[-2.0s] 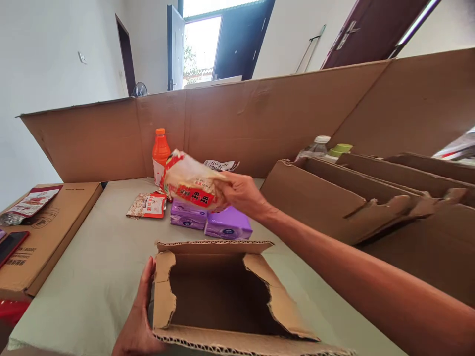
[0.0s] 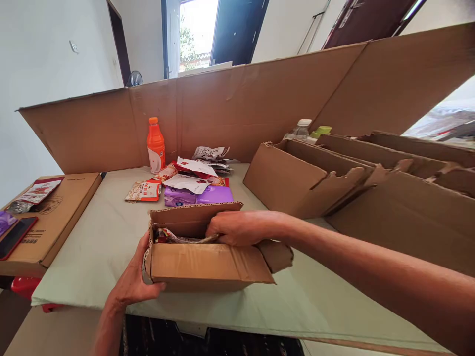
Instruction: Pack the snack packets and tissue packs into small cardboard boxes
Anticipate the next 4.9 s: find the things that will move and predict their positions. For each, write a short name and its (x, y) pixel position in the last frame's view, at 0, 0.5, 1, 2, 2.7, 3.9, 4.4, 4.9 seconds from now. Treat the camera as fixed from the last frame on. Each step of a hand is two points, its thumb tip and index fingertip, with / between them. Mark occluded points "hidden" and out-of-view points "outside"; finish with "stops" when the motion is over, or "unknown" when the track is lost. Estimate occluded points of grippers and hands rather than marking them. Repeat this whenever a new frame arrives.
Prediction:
small taped cardboard box: (212, 255) (218, 250) (227, 244) (215, 244) (206, 253) (67, 187) (84, 168) (86, 162)
clear and red cracker bag: (186, 237) (191, 240) (212, 250) (212, 250) hidden hidden hidden hidden
right hand: (227, 242)/(226, 256) (217, 241)/(201, 235) unknown

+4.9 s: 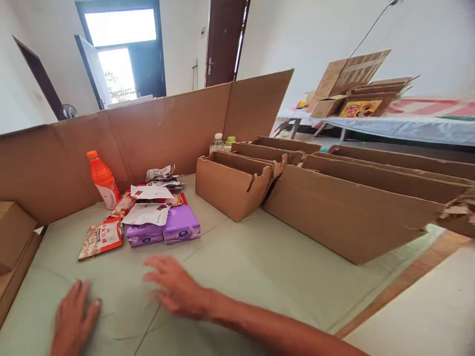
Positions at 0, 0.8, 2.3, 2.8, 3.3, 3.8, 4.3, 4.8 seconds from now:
plain cardboard box: (232, 185) hidden (215, 318) (213, 317) (225, 344) (225, 344) outside (235, 348)
purple tissue pack: (181, 223) (181, 223) (181, 223) (180, 228) (184, 248) hidden outside (165, 332)
white and maroon snack pouch: (146, 214) (146, 214) (160, 208) (159, 217) stops
left hand: (89, 297)/(84, 280) outside/(174, 319) outside outside outside unknown

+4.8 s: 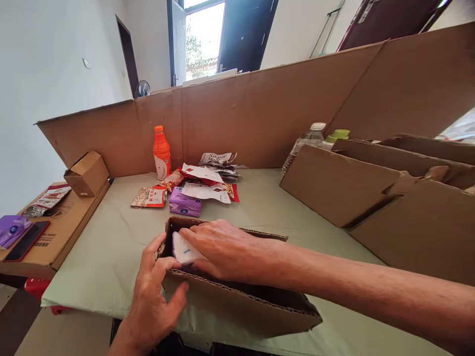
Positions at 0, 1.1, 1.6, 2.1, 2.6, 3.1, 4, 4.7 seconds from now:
plain cardboard box: (237, 292) hidden (233, 277) (236, 291) (232, 289) (226, 273) (223, 261) (224, 269)
purple tissue pack: (185, 203) (185, 203) (207, 211) (268, 249) (259, 265) (232, 253) (232, 253) hidden
right hand: (196, 260)/(195, 256) (199, 215)/(195, 193) (210, 212)/(207, 206) (256, 211)/(269, 228) (215, 232)/(240, 236) (277, 243)/(273, 250) (264, 292)/(258, 222) (268, 283)/(245, 249)

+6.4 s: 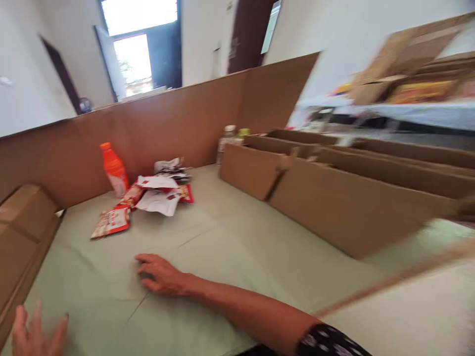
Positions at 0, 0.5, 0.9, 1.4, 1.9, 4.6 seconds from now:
cardboard box with torn flaps: (353, 208) (353, 208) (277, 249) (189, 278) (184, 267) (109, 307)
red and beige seed packet: (110, 222) (110, 222) (110, 222) (110, 222) (110, 222) (207, 342)
white and maroon snack pouch: (158, 202) (158, 202) (158, 202) (158, 202) (160, 208) (198, 277)
right hand: (146, 287)/(138, 278) (317, 182)/(311, 171) (289, 252)/(279, 251) (220, 218)/(210, 219) (178, 213)/(166, 207) outside/(179, 304)

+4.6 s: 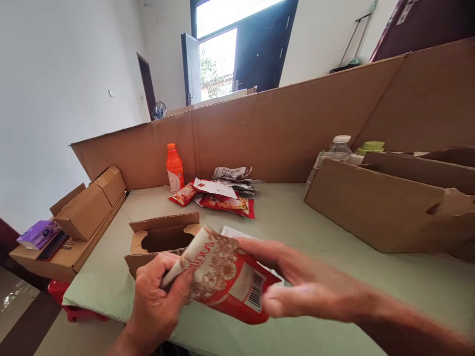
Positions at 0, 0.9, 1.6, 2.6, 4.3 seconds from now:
cardboard box with torn flaps: (162, 242) (173, 264) (181, 258) (181, 259) (186, 272)
red and beige seed packet: (226, 275) (170, 246) hidden (197, 275) (197, 275)
white and maroon snack pouch: (236, 233) (236, 233) (236, 233) (229, 192) (178, 259)
white and maroon snack pouch: (215, 188) (215, 188) (215, 188) hidden (181, 239)
left hand: (187, 269)/(189, 279) (139, 275)/(152, 275) (154, 276)/(159, 276) (149, 278)/(161, 290) (152, 303)/(169, 283)
right hand: (266, 293)/(210, 266) (166, 241)/(183, 249) (179, 260)/(170, 257) (251, 215)/(245, 219) (190, 238)/(188, 247)

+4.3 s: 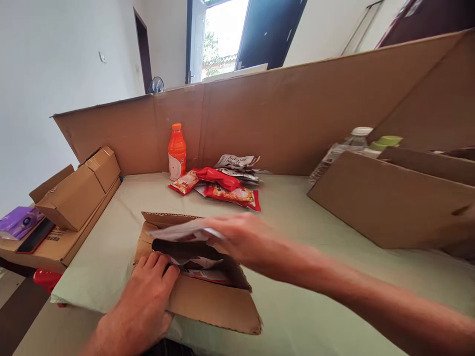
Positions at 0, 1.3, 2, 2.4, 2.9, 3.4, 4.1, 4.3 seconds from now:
cardboard box with torn flaps: (197, 272) hidden (197, 270) (195, 261) (193, 255) (195, 258) (189, 259) (198, 258)
white and maroon snack pouch: (186, 231) (187, 266) hidden hidden hidden hidden hidden hidden
white and maroon snack pouch: (237, 161) (241, 153) (184, 255) (189, 253) hidden hidden hidden hidden
right hand: (206, 235)/(203, 246) (237, 159)/(239, 163) (200, 252)/(196, 256) (214, 236)/(199, 232) (223, 242)/(214, 212) (231, 283)/(218, 241) (226, 274)/(207, 252) (234, 251)/(215, 237)

